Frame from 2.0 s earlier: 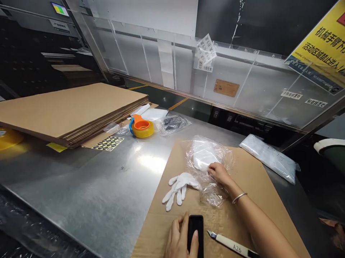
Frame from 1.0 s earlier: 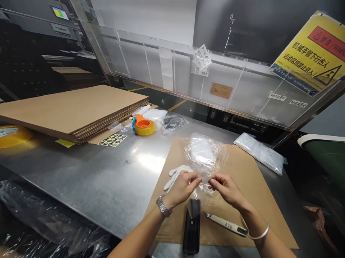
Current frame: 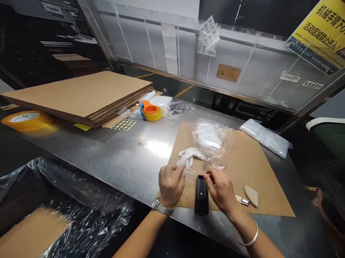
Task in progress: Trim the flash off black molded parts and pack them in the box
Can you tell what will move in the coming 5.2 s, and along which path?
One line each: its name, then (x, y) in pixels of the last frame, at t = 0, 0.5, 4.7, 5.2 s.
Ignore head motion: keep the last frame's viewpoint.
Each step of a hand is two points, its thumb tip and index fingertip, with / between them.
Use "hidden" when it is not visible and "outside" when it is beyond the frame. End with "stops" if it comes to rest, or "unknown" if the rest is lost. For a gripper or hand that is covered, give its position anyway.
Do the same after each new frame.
black molded plastic part: (202, 195) (199, 213) hidden hidden
black molded plastic part: hidden hidden (237, 211) (215, 221)
small clear plastic bag: (187, 176) (181, 187) hidden hidden
beige wedge-shaped sanding pad: (251, 195) (251, 195) (251, 195) (250, 188)
left hand: (182, 172)/(187, 168) (184, 187)/(186, 190) unknown
right hand: (203, 179)/(204, 182) (205, 212)/(206, 221) (272, 236)/(243, 223) (249, 189)/(246, 186)

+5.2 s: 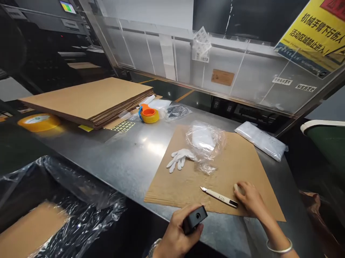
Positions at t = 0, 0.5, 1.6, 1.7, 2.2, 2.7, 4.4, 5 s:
black molded plastic part: (194, 219) (191, 240) (187, 239) (182, 235) (187, 227) (185, 242) (193, 236) (190, 245)
beige wedge-shaped sanding pad: (239, 190) (203, 231) (201, 236) (195, 241) (193, 217) (191, 217) (240, 188) (240, 188)
left hand: (201, 226)/(205, 208) (202, 243)/(202, 242) outside/(198, 217) (183, 250)/(193, 204) (183, 220)/(196, 208) (178, 218)/(196, 207) (195, 243)/(199, 215) (195, 255)/(201, 225)
right hand: (237, 191)/(235, 188) (205, 244)/(192, 223) (205, 249)/(201, 220) outside/(196, 231) (197, 231)/(193, 211) (196, 223)/(189, 206) (209, 215)/(206, 207) (203, 230)/(206, 232)

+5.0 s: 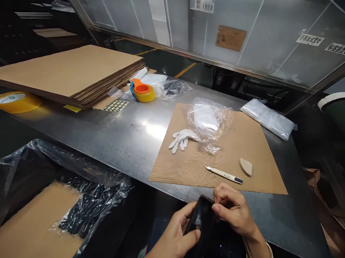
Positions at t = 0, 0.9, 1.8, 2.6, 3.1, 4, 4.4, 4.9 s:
black molded plastic part: (200, 221) (183, 196) (170, 192) (169, 193) (168, 193) (154, 199) (152, 201) (155, 200)
cream craft knife marked A26: (224, 175) (221, 172) (188, 239) (186, 238) (185, 239) hidden hidden (179, 235)
left hand: (207, 231)/(210, 202) (175, 180)/(189, 185) (160, 178)/(177, 176) (157, 179)/(170, 168) (155, 182)/(165, 169) (136, 199)/(139, 180) (133, 202)/(136, 180) (134, 200)/(140, 180)
right hand: (213, 207)/(215, 209) (221, 171)/(221, 174) (180, 237)/outside (176, 235)/outside (177, 234)/outside unknown

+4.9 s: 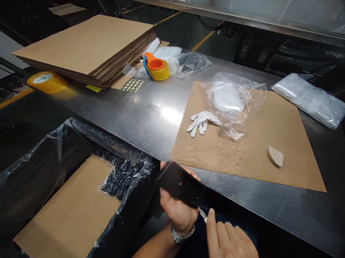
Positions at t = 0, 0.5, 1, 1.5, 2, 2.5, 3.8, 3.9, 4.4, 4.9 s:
black molded plastic part: (181, 184) (187, 180) (192, 181) (194, 182) (195, 183) (198, 182) (199, 180) (200, 180) (208, 184) (217, 191)
cream craft knife marked A26: (208, 222) (223, 210) (225, 214) (227, 215) (227, 214) (228, 214) (228, 215) (235, 225) (244, 154) (250, 155)
left hand: (161, 183)/(164, 163) (172, 170)/(190, 168) (183, 166)/(198, 170) (181, 167)/(192, 157) (182, 168)/(189, 155) (189, 165)/(205, 170) unknown
right hand: (217, 222)/(210, 213) (224, 213)/(215, 203) (227, 218)/(222, 199) (230, 218)/(224, 200) (231, 216)/(224, 201) (231, 217)/(225, 201) (221, 206)/(223, 223) (223, 201)/(220, 222) (242, 159)/(239, 152) (208, 219)/(202, 217)

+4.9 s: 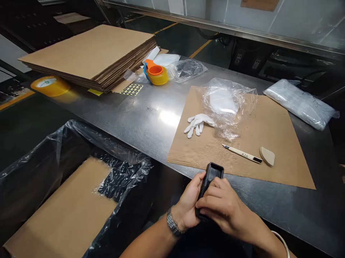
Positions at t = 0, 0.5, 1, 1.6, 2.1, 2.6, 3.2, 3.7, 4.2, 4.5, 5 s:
black molded plastic part: (210, 186) (212, 204) (218, 210) (219, 210) (218, 203) (217, 203) (211, 195) (209, 193) (213, 157) (210, 148) (220, 148)
small clear plastic bag: hidden hidden hidden hidden hidden hidden hidden hidden (230, 127) (220, 128) hidden
left hand: (209, 174)/(212, 183) (212, 177)/(223, 187) (212, 182)/(229, 203) (213, 184)/(228, 205) (210, 183)/(217, 187) (209, 184)/(217, 187) (207, 176)/(221, 190) (206, 171)/(225, 180) (212, 147)/(215, 149) (205, 141)/(214, 144) (213, 161)/(218, 151)
right hand: (200, 211)/(195, 210) (211, 192)/(204, 195) (218, 182)/(214, 174) (224, 173)/(219, 176) (224, 177)/(224, 189) (221, 180)/(226, 193) (218, 209)/(214, 185) (223, 184)/(220, 170) (236, 125)/(232, 123) (224, 119)/(219, 125) (225, 140)/(223, 137)

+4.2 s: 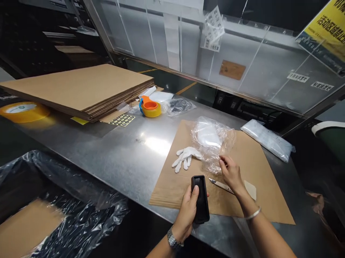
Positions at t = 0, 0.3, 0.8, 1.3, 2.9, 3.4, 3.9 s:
black molded plastic part: (200, 199) (200, 195) (209, 202) (213, 213) (210, 202) (203, 190) (203, 190)
small clear plastic bag: (215, 162) (206, 163) hidden hidden hidden (209, 140) (209, 136)
left hand: (199, 185)/(202, 186) (193, 178)/(201, 180) (200, 201)/(205, 189) (204, 223)/(208, 204) (192, 206)/(196, 200) unknown
right hand: (220, 161)/(217, 158) (209, 156)/(206, 160) (211, 177)/(210, 172) (218, 188)/(216, 181) (208, 180)/(209, 177) (211, 147)/(213, 149) (211, 143)/(211, 141)

